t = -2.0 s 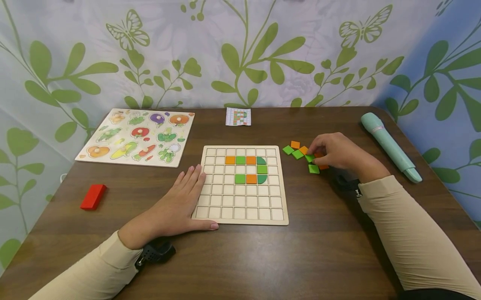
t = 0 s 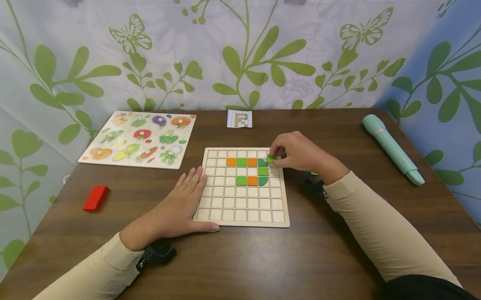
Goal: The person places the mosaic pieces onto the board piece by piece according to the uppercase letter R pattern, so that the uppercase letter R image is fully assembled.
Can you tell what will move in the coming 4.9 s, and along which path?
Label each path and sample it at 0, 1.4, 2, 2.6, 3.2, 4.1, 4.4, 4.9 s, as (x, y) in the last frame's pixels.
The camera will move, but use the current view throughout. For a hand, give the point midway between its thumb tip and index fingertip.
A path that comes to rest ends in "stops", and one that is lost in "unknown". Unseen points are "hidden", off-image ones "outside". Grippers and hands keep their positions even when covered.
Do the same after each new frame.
green square tile: (271, 161) (236, 169) (230, 171) stops
right hand: (276, 161) (240, 173) (235, 175) (235, 175) (258, 159) (307, 155) (310, 154) (312, 152)

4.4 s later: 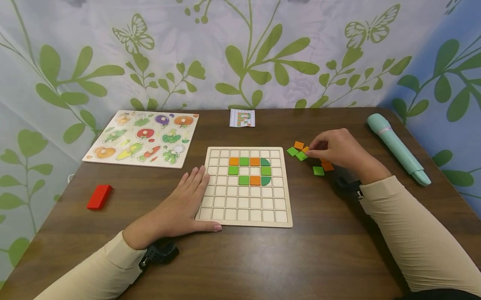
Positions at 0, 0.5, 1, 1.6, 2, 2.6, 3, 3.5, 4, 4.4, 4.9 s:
orange square tile: (306, 150) (306, 150) (306, 150) (308, 153) (307, 153) (308, 153) (308, 154) (308, 153) (298, 154) (287, 159) (265, 164)
right hand: (313, 154) (315, 153) (314, 154) (313, 155) (313, 155) (313, 156) (314, 157) (313, 155) (302, 157) (291, 161) (268, 167)

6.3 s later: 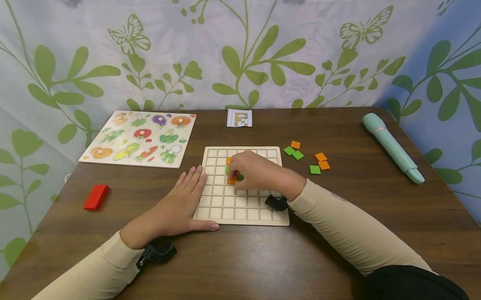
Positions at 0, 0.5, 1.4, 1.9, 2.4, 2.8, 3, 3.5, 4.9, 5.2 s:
right hand: (237, 182) (235, 184) (242, 174) (273, 162) (296, 154) (305, 151) (308, 150) (316, 151) (319, 172) (319, 172)

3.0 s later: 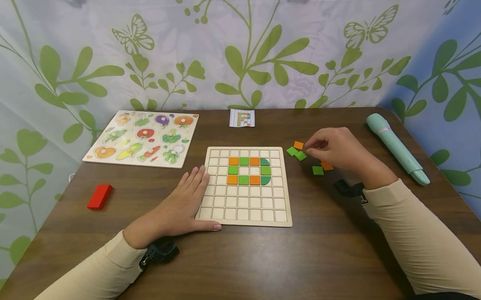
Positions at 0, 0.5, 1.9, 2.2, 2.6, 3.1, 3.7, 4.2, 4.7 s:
green square tile: (318, 170) (318, 170) (318, 170) (317, 170) (315, 170) (311, 168) (302, 168) (281, 169) (253, 179)
right hand: (311, 150) (319, 152) (322, 173) (322, 172) (320, 171) (315, 169) (307, 169) (286, 171) (256, 182)

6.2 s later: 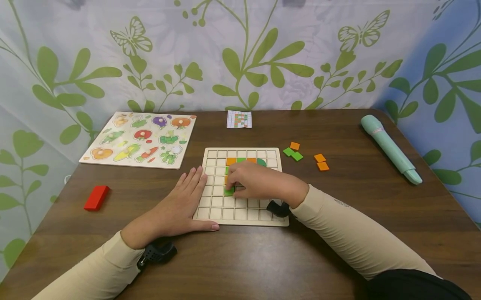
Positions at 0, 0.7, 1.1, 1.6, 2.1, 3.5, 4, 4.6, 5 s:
orange square tile: (295, 146) (295, 146) (295, 146) (295, 146) (294, 146) (288, 145) (271, 157) (252, 180) (239, 195)
right hand: (235, 195) (253, 175) (275, 158) (304, 145) (303, 146) (294, 147) (276, 159) (255, 183) (244, 198)

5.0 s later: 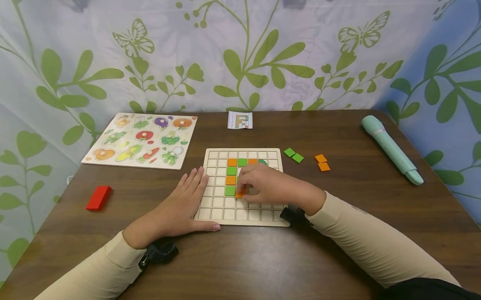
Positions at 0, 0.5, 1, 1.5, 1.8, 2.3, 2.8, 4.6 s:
orange square tile: (240, 195) (232, 203) stops
right hand: (245, 198) (237, 208) (234, 207) (234, 207) (235, 207) (245, 198) (269, 172) (302, 159)

